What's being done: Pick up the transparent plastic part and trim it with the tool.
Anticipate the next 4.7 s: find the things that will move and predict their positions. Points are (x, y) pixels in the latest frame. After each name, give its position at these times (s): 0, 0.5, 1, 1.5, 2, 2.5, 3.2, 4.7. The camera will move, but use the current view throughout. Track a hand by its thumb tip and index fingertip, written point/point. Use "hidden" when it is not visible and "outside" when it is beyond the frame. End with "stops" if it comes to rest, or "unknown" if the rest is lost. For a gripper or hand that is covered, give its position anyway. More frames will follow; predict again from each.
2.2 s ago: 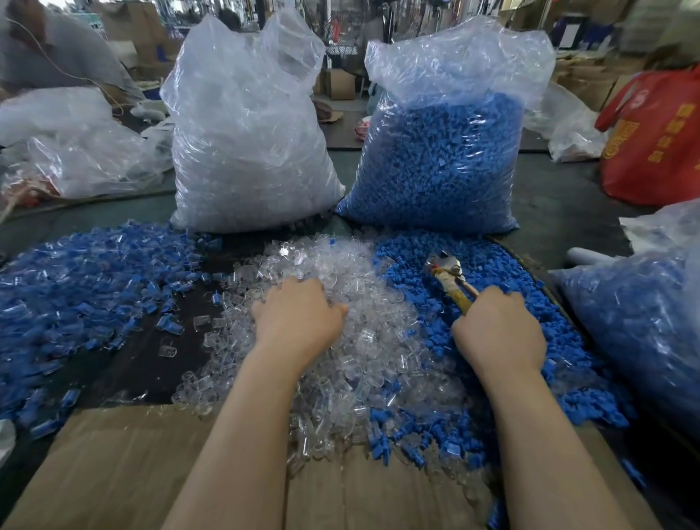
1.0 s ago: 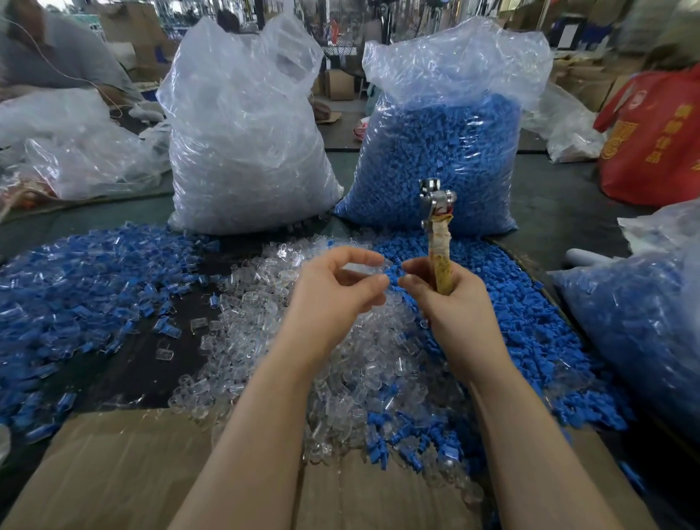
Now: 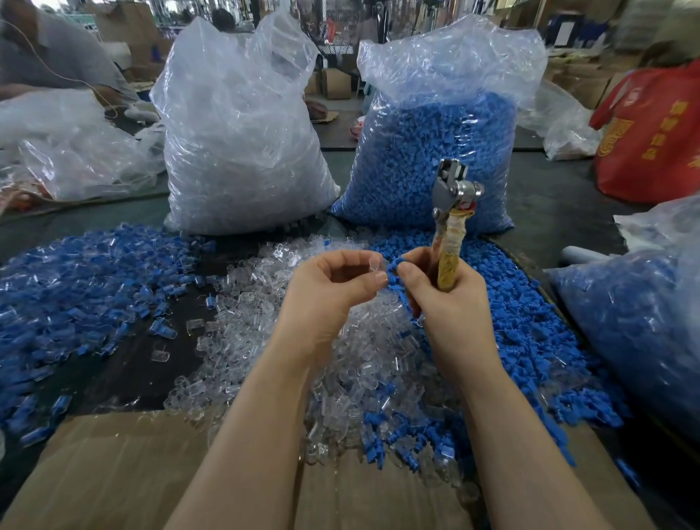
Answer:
pliers with yellow taped handle: (454, 226) (446, 230) (424, 237) (417, 240) (413, 254) (394, 278) (392, 281) (434, 289)
transparent plastic part: (376, 266) (374, 262) (378, 261) (375, 262) (358, 247) (344, 239) (344, 241) hidden
small blue plastic insert: (397, 262) (387, 265) (386, 266) (383, 264) (366, 255) (353, 249) (352, 248) hidden
left hand: (388, 280)/(382, 263) (386, 280)/(382, 262) (387, 281)/(383, 257) (382, 276)/(381, 255) (368, 262)/(358, 240) (352, 254)/(342, 230) (349, 254)/(341, 230) (177, 267)/(208, 271)
right hand: (399, 263)/(399, 263) (393, 265)/(395, 267) (390, 268)/(394, 272) (386, 269)/(389, 273) (396, 300)/(393, 289) (390, 320)/(395, 303) (400, 324)/(399, 307) (454, 311)/(463, 307)

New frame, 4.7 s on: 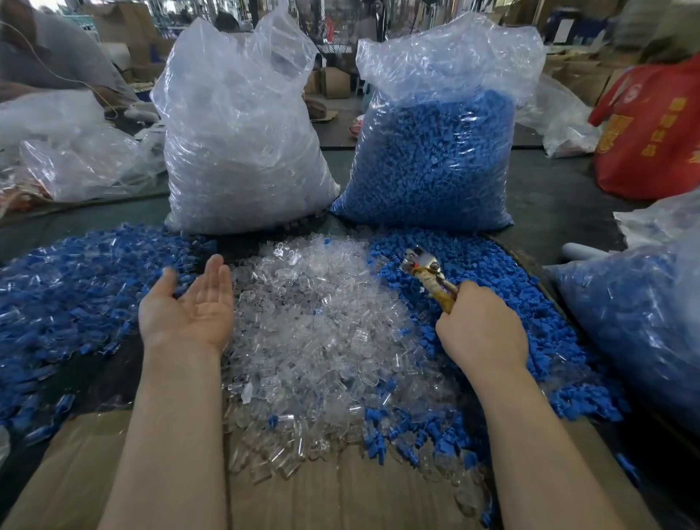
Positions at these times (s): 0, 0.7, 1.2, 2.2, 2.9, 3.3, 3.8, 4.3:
pliers with yellow taped handle: (434, 286) (424, 290) (433, 259) (440, 235) (430, 236) (424, 238) (419, 238) (412, 240)
transparent plastic part: hidden hidden hidden (363, 267) (375, 268) (382, 263) (382, 260) (374, 254)
small blue plastic insert: hidden hidden hidden hidden (396, 265) (392, 265) (389, 264) (381, 259)
left hand: (180, 266)/(209, 270) (342, 299)/(337, 295) (347, 300)/(353, 290) (382, 279)/(363, 254) (374, 274)/(386, 253) (371, 270)/(380, 258) (382, 273)/(385, 253) (375, 266)/(372, 245)
right hand: (454, 308)/(463, 304) (448, 310)/(455, 306) (432, 282)/(447, 277) (402, 266)/(410, 257) (391, 267)/(408, 260) (390, 266)/(406, 260) (391, 268)/(404, 259) (390, 267)/(396, 263)

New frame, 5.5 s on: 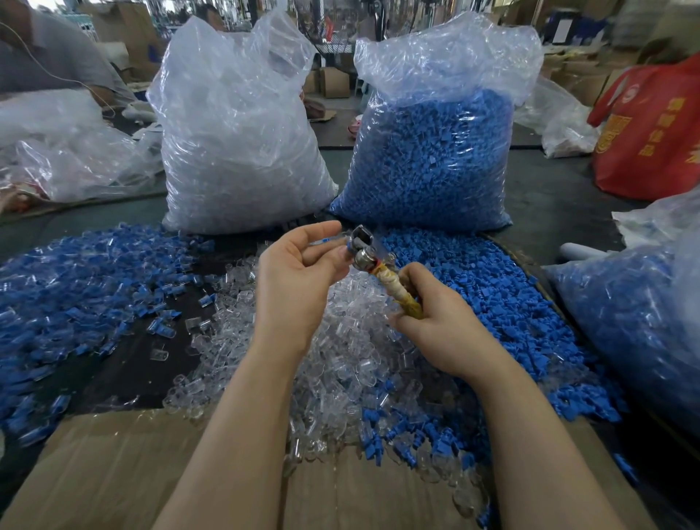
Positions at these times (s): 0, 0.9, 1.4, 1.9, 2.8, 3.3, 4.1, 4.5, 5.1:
pliers with yellow taped handle: (388, 278) (389, 281) (418, 277) (433, 295) (432, 289) (424, 291) (431, 246) (433, 242) (412, 248)
transparent plastic part: (346, 239) (351, 245) (270, 241) hidden hidden hidden hidden hidden hidden
small blue plastic insert: (351, 247) (352, 251) (266, 239) hidden hidden hidden hidden hidden hidden
left hand: (349, 247)/(343, 225) (352, 254)/(353, 232) (268, 244)/(278, 245) (184, 269)/(193, 268) (341, 308)/(338, 288) (335, 294)/(337, 291) (375, 270)/(372, 254) (362, 254)/(366, 244) (378, 268)/(384, 259)
right hand: (388, 314)/(399, 301) (405, 319)/(403, 301) (423, 292)/(429, 281) (450, 315)/(464, 302) (453, 310)/(465, 307) (448, 311)/(456, 311) (412, 272)/(418, 269) (399, 266)/(398, 260) (392, 271)/(391, 267)

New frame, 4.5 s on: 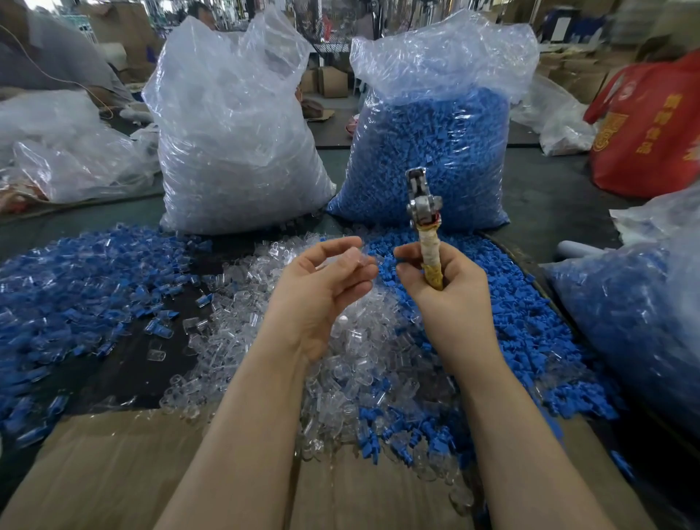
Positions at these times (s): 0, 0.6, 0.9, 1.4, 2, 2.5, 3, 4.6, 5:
pliers with yellow taped handle: (429, 240) (408, 247) (411, 249) (409, 246) (403, 249) (400, 270) (391, 279) (428, 289) (428, 291)
transparent plastic part: (362, 257) (378, 262) (377, 259) (373, 256) (370, 255) (354, 240) (343, 238) hidden hidden
small blue plastic insert: hidden (384, 264) (384, 263) (381, 261) (378, 261) (359, 248) (350, 245) hidden hidden
left hand: (359, 253)/(362, 243) (375, 267)/(381, 258) (373, 270)/(379, 252) (369, 263)/(370, 249) (374, 263)/(373, 247) (354, 249)/(348, 233) (347, 245)/(337, 227) unknown
right hand: (395, 264)/(394, 259) (389, 270)/(388, 265) (389, 269)/(389, 263) (382, 266)/(384, 260) (378, 266)/(382, 269) (383, 293)/(393, 293) (378, 302)/(396, 300) (443, 307)/(454, 304) (440, 313)/(459, 300)

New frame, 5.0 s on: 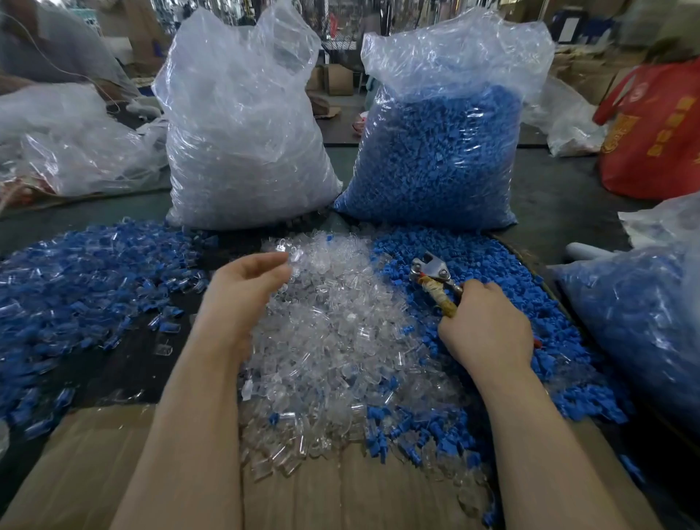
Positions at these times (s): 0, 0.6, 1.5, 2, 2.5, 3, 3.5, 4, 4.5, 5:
pliers with yellow taped handle: (435, 291) (433, 291) (436, 272) (431, 289) (425, 256) (416, 258) (435, 250) (436, 249) stops
transparent plastic part: hidden hidden (359, 258) (359, 258) (372, 258) (381, 261) (385, 261) (395, 259) stops
left hand: (291, 268)/(289, 253) (345, 296)/(334, 295) (360, 267)/(353, 249) (357, 270)/(353, 247) (378, 265)/(379, 245) (386, 267)/(386, 251) (391, 273)/(387, 250) (401, 271)/(393, 260) (397, 262)/(394, 257) (399, 269)/(396, 248)
right hand: (448, 313)/(467, 300) (447, 313)/(462, 304) (443, 293)/(448, 292) (446, 309)/(456, 305) (404, 278)/(413, 278) (391, 276)/(399, 284) (406, 266)/(409, 273) (409, 258)/(417, 266) (403, 259)/(407, 268) (405, 257)/(407, 268)

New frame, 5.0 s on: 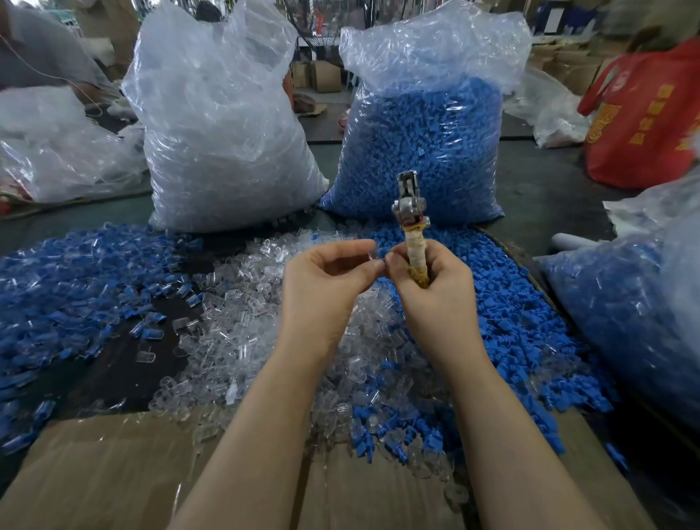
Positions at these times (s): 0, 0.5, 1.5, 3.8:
pliers with yellow taped handle: (415, 240) (409, 246) (395, 271) (428, 283)
transparent plastic part: (374, 255) (375, 252) (340, 232) hidden
small blue plastic insert: (381, 256) (382, 256) (347, 239) hidden
left hand: (382, 267)/(377, 245) (376, 264)/(377, 247) (343, 243)/(335, 224) (158, 264)/(175, 261)
right hand: (388, 254)/(390, 265) (385, 261)/(389, 266) (379, 295)/(387, 291) (447, 300)/(460, 297)

